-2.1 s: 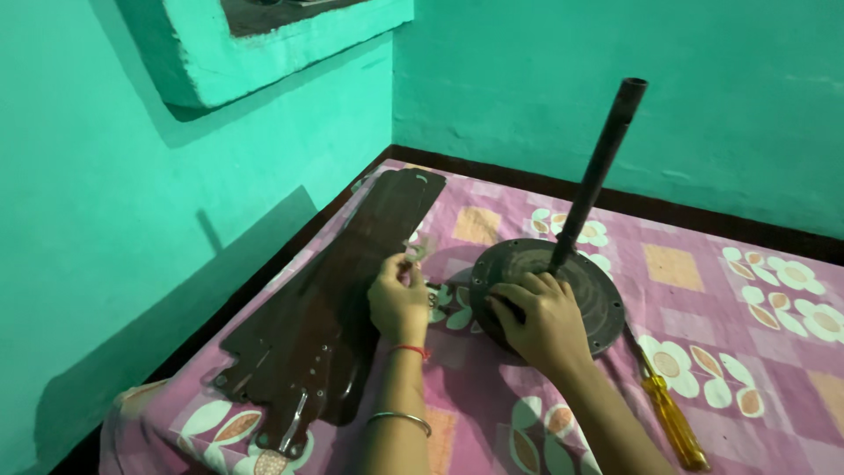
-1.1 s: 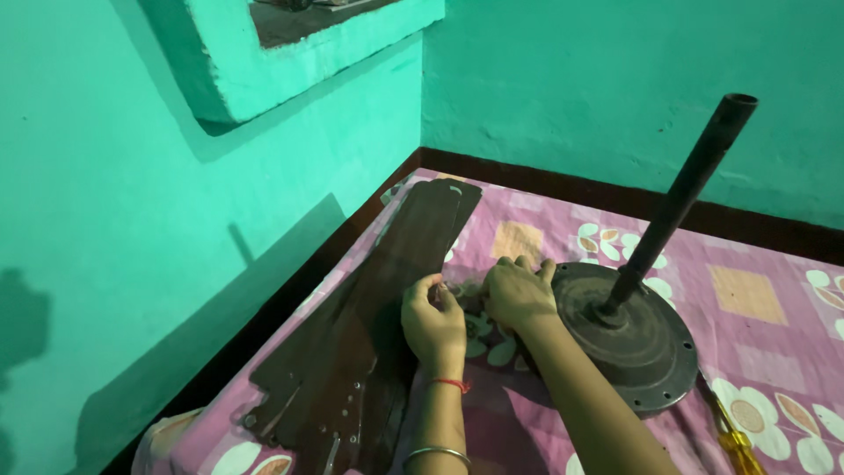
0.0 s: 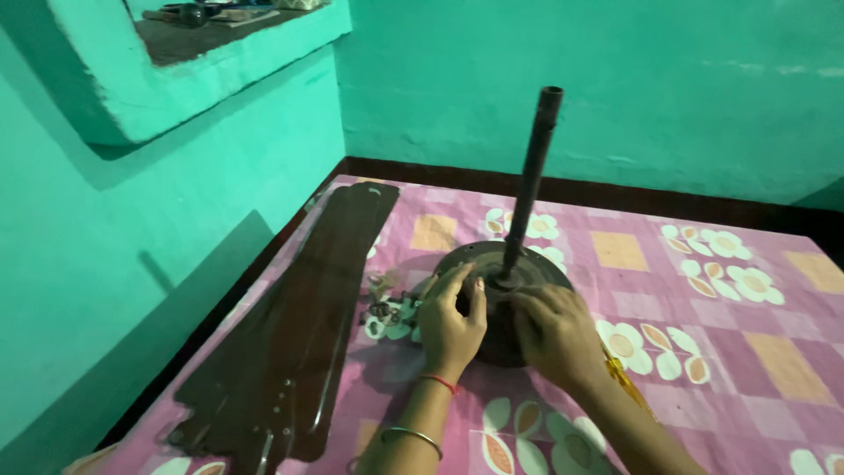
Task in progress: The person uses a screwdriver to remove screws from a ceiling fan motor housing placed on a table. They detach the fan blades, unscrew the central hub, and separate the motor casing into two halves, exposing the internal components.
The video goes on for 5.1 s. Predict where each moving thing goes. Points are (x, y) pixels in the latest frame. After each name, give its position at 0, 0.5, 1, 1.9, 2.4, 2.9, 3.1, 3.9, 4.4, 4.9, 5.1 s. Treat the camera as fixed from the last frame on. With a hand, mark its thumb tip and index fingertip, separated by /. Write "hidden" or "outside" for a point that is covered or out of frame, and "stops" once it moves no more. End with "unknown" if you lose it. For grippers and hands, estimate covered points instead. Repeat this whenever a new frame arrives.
left hand: (478, 281)/(471, 264) (471, 283)/(440, 265) (485, 298)/(432, 286) (490, 286)/(478, 257) (500, 243)/(504, 235) (498, 245)/(502, 240) stops
right hand: (520, 311)/(514, 296) (541, 299)/(571, 281) (546, 277)/(545, 256) (503, 258)/(504, 249) (504, 259)/(499, 248) (520, 252)/(515, 246) (521, 252)/(517, 242) stops

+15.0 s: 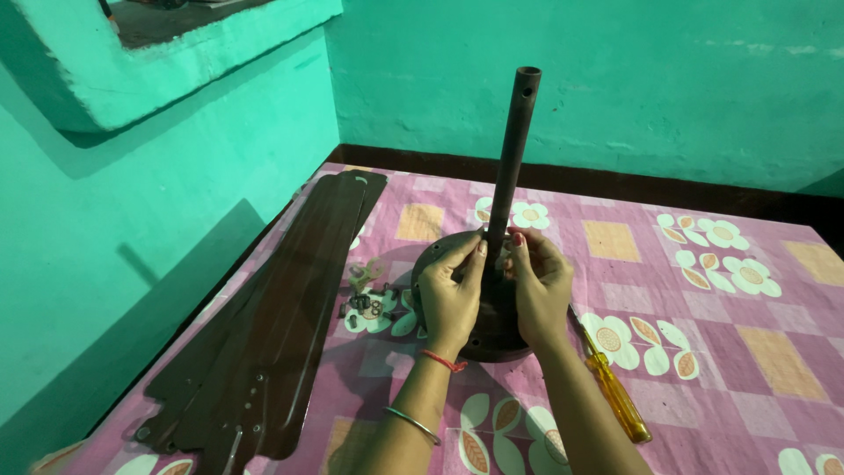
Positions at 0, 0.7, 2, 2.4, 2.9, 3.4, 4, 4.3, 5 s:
small metal nut: (512, 234) (513, 233) (515, 234) (513, 234) (515, 233) (513, 234) (515, 234) (512, 234) (538, 235)
right hand: (515, 240)/(508, 228) (516, 240)/(509, 228) (519, 240)/(508, 229) (517, 242)/(511, 227) (517, 240)/(511, 228) (516, 243)/(511, 227) (515, 241)/(508, 228) (512, 242)/(506, 229) (540, 238)/(518, 234)

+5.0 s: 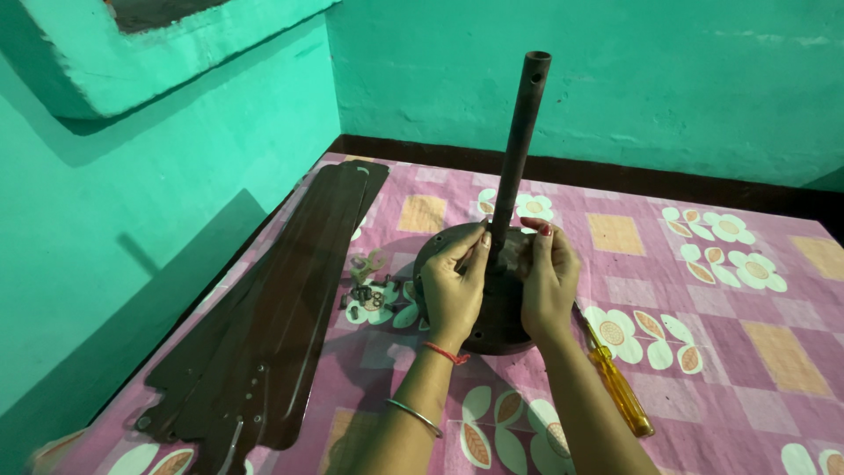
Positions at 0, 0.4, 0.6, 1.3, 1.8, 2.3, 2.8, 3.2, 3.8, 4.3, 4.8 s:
dark metal bolt: (491, 226) (490, 224) (489, 225) (473, 224) (397, 243) (393, 268) stops
left hand: (488, 240)/(487, 227) (487, 238)/(489, 223) (486, 235)/(488, 223) (460, 230)/(465, 218) (388, 237)/(384, 227) (391, 262)/(388, 258) (389, 264)/(386, 256) (394, 260)/(391, 255) (470, 249)/(469, 248) (498, 287)/(486, 275) (491, 286)/(481, 277)
right hand: (545, 229)/(522, 225) (559, 230)/(545, 225) (542, 234)/(533, 226) (514, 240)/(512, 229) (516, 240)/(512, 233) (514, 240)/(509, 232) (514, 240)/(508, 233) (513, 239)/(507, 232) (513, 238)/(506, 231) (516, 251)/(509, 239) (508, 254)/(506, 240)

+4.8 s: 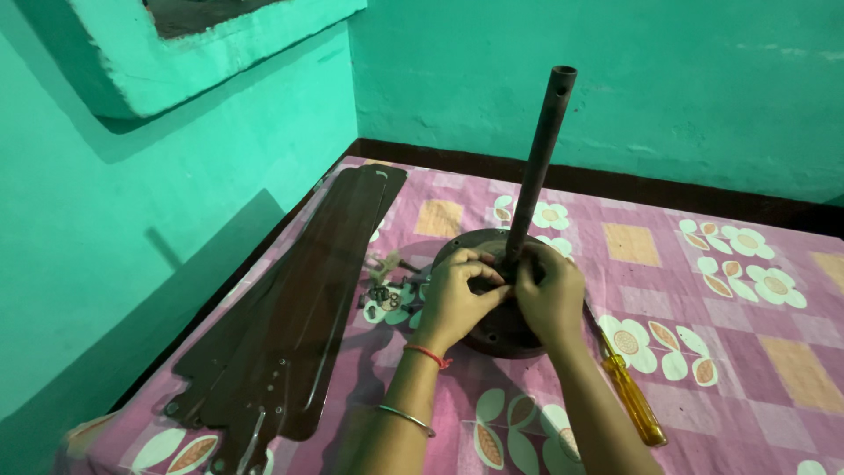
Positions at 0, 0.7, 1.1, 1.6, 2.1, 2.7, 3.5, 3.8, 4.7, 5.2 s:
left hand: (507, 291)/(497, 282) (386, 245)/(376, 241) (401, 249)/(391, 233) (390, 244)/(380, 226) (377, 254)/(374, 246) (382, 257)/(380, 251) (384, 255)/(384, 258) (402, 241)/(400, 236) (433, 256)/(445, 249) (431, 256)/(442, 249)
right hand: (524, 261)/(523, 247) (451, 295)/(440, 283) (413, 269)/(402, 241) (403, 245)/(398, 238) (420, 259)/(422, 257) (417, 259)/(416, 259) (430, 251)/(430, 245) (465, 280)/(463, 267) (562, 300)/(577, 284) (566, 297)/(565, 276)

